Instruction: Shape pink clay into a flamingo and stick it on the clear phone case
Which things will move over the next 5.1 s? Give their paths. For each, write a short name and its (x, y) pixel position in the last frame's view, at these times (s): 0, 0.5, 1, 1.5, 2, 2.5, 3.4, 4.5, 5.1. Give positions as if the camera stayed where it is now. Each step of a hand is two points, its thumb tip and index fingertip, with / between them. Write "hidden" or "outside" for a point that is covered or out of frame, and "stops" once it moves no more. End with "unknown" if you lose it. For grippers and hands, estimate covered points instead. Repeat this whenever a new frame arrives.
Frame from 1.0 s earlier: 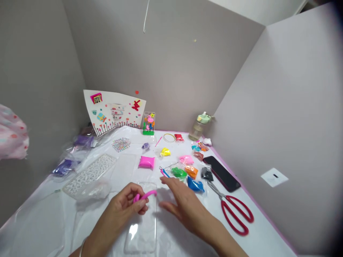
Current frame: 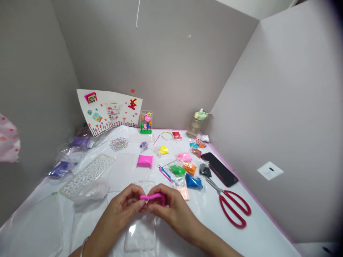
rolled strip of pink clay: (153, 196) (151, 200) (148, 199) (148, 202) (156, 210) (149, 205) (148, 201) (144, 199) (149, 202)
left hand: (148, 198)/(147, 201) (149, 201)/(149, 197) (149, 200)/(150, 198) (147, 206)/(150, 205) (147, 209)/(151, 204) (145, 207)/(150, 205) (149, 201)/(149, 204) (145, 199)/(145, 195) (147, 202)/(149, 202)
right hand: (147, 209)/(150, 201) (148, 198)/(148, 203) (147, 202)/(149, 205) (146, 204)/(149, 207) (148, 199)/(152, 203) (145, 205)/(149, 200) (147, 205)/(150, 202) (148, 196)/(149, 206) (147, 204)/(150, 203)

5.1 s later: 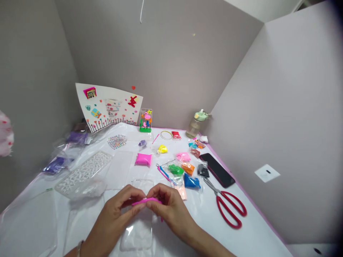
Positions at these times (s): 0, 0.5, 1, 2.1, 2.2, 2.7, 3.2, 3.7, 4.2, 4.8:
rolled strip of pink clay: (147, 201) (147, 196) (143, 193) (145, 197) (145, 196) (147, 193) (144, 198) (143, 199) (145, 201) (148, 199)
left hand: (145, 201)/(146, 201) (140, 194)/(142, 191) (137, 191)/(139, 189) (145, 198)/(143, 200) (144, 196)/(143, 196) (141, 197)/(142, 195) (146, 202)/(149, 198) (145, 201)/(146, 197) (144, 201)/(145, 197) (143, 198)/(145, 198)
right hand: (145, 204)/(148, 202) (147, 200)/(149, 196) (150, 193)/(151, 195) (142, 208)/(145, 194) (144, 204)/(146, 196) (151, 194)/(151, 191) (145, 202)/(147, 197) (146, 201)/(147, 196) (145, 204)/(146, 200) (146, 204)/(145, 198)

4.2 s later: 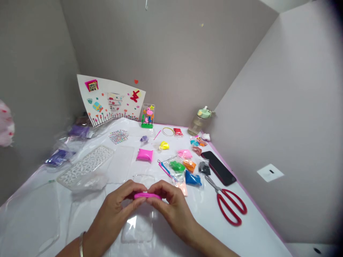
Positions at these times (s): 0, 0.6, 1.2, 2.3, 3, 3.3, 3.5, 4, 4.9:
right hand: (147, 198)/(148, 195) (147, 199)/(147, 193) (149, 195)/(149, 192) (149, 194)/(150, 197) (151, 192)/(152, 188) (154, 189)/(150, 192) (150, 195)/(150, 196) (149, 196)/(148, 191) (151, 194)/(151, 194)

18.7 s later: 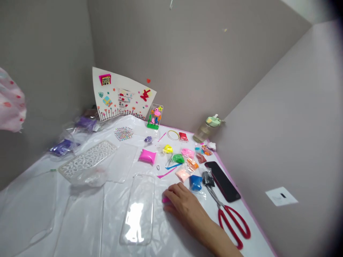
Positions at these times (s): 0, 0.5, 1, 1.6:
rolled strip of pink clay: (166, 200) (160, 205) (154, 197) (157, 203)

